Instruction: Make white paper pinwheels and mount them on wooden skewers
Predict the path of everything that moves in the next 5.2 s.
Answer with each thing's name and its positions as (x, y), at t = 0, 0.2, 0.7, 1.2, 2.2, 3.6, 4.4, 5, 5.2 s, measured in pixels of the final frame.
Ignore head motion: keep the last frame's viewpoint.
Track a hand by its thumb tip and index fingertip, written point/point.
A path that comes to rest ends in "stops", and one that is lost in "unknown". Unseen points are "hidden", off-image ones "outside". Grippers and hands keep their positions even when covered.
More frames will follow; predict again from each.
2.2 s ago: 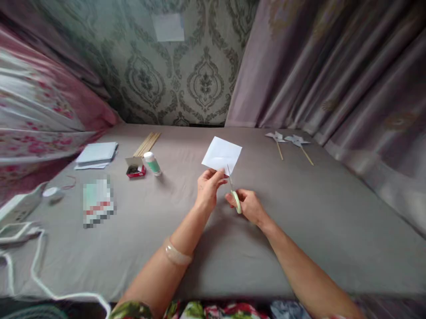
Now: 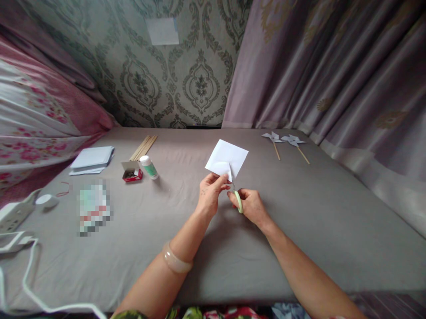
white paper square: (226, 159) (226, 159) (226, 161) (213, 156) (234, 178) (227, 162) (218, 157) stops
green-handled scissors: (236, 191) (236, 190) (235, 191) (243, 187) (260, 176) (253, 182) (231, 195) stops
left hand: (229, 175)/(226, 179) (229, 174)/(226, 179) (228, 175)/(226, 177) (211, 170)/(208, 172) (219, 180)/(218, 182) (231, 177)/(225, 181) (222, 172)/(218, 178) stops
right hand: (226, 196)/(235, 205) (227, 195)/(235, 205) (226, 196)/(234, 205) (233, 185)/(232, 195) (246, 183)/(252, 189) (244, 178)/(242, 189) (221, 202)/(231, 208) stops

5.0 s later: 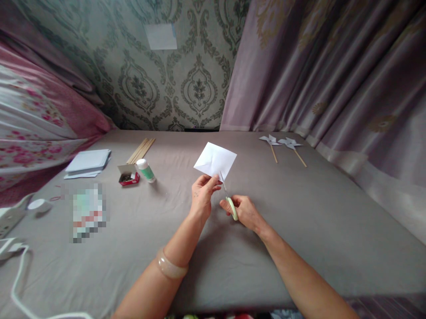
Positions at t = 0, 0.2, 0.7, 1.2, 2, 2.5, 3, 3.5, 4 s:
white paper square: (215, 161) (214, 160) (216, 160) (215, 161) (222, 165) (222, 164) (213, 160) (230, 177) (236, 178)
green-handled scissors: (228, 198) (228, 198) (229, 197) (229, 197) (233, 196) (233, 195) (235, 195) (257, 181) (259, 182)
left hand: (219, 176)/(216, 181) (219, 175)/(217, 181) (220, 176)/(217, 181) (221, 176)/(219, 180) (227, 179)/(224, 183) (226, 179)/(224, 183) (214, 176)/(211, 179) (213, 182)/(215, 182) (221, 181)/(220, 180)
right hand: (218, 204)/(229, 212) (218, 204)/(229, 212) (220, 203)/(230, 211) (223, 202)/(230, 211) (225, 198)/(232, 209) (225, 198)/(232, 209) (224, 198)/(228, 204) (245, 181)/(244, 187) (246, 183)/(252, 189)

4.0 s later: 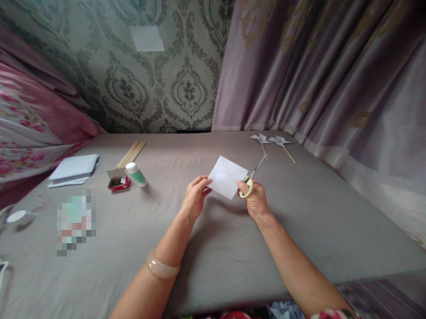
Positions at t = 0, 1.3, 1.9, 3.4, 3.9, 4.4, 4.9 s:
white paper square: (227, 177) (207, 162) (208, 162) stops
green-handled scissors: (250, 180) (221, 199) (222, 197) stops
right hand: (237, 181)/(243, 187) (211, 206)/(221, 211) (211, 204)/(222, 211) (214, 201)/(222, 210) stops

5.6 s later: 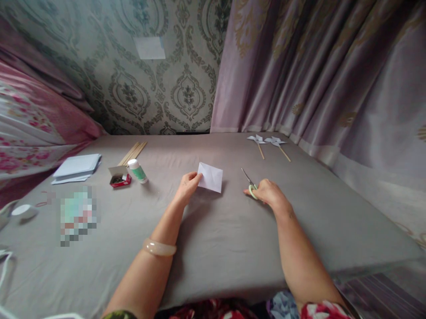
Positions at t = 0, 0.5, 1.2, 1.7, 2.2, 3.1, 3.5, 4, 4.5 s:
green-handled scissors: (252, 185) (260, 189) stops
left hand: (202, 175)/(203, 181) (194, 176)/(194, 185) (198, 184)/(196, 186) (198, 186)/(199, 180) (201, 184)/(200, 184) (203, 195)/(206, 193) (204, 196)/(208, 193) stops
right hand: (245, 191)/(256, 197) (261, 196)/(268, 198) (267, 192)/(269, 196) (267, 191)/(267, 189) (227, 185)/(226, 180) (210, 189)/(210, 176) (217, 198)/(213, 192) (220, 193)/(214, 189) (215, 197)/(211, 189)

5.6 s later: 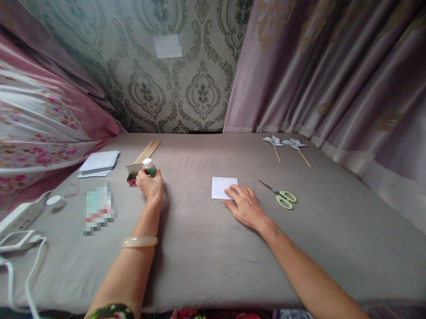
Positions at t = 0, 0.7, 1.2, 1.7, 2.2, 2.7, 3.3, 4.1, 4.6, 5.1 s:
green and white glue stick: (168, 172) (216, 178) (230, 179) (245, 174) (229, 178) (227, 179) (228, 178) (236, 170) (228, 179) (228, 178)
right hand: (226, 201)/(224, 192) (236, 191)/(234, 183) (239, 187)/(239, 183) (255, 166)/(256, 169) (227, 175)/(228, 167) (225, 182)/(223, 169) (227, 181)/(225, 170) (234, 171)/(239, 161) (226, 182)/(227, 172) (226, 181)/(228, 171)

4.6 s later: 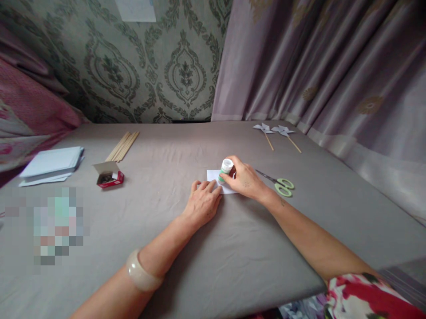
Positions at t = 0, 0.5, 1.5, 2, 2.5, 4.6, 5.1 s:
green and white glue stick: (225, 171) (225, 170) (227, 170) (226, 172) (224, 171) (158, 165) (116, 163)
left hand: (220, 196)/(222, 192) (220, 196)/(222, 192) (219, 196)/(221, 192) (219, 196)/(221, 193) (219, 196)/(221, 193) (170, 168)/(163, 168) (129, 165)/(122, 167)
right hand: (223, 175)/(223, 163) (223, 174)/(223, 163) (224, 173)/(225, 164) (223, 175)/(223, 165) (223, 175)/(223, 165) (220, 228)/(220, 230) (224, 231)/(218, 232)

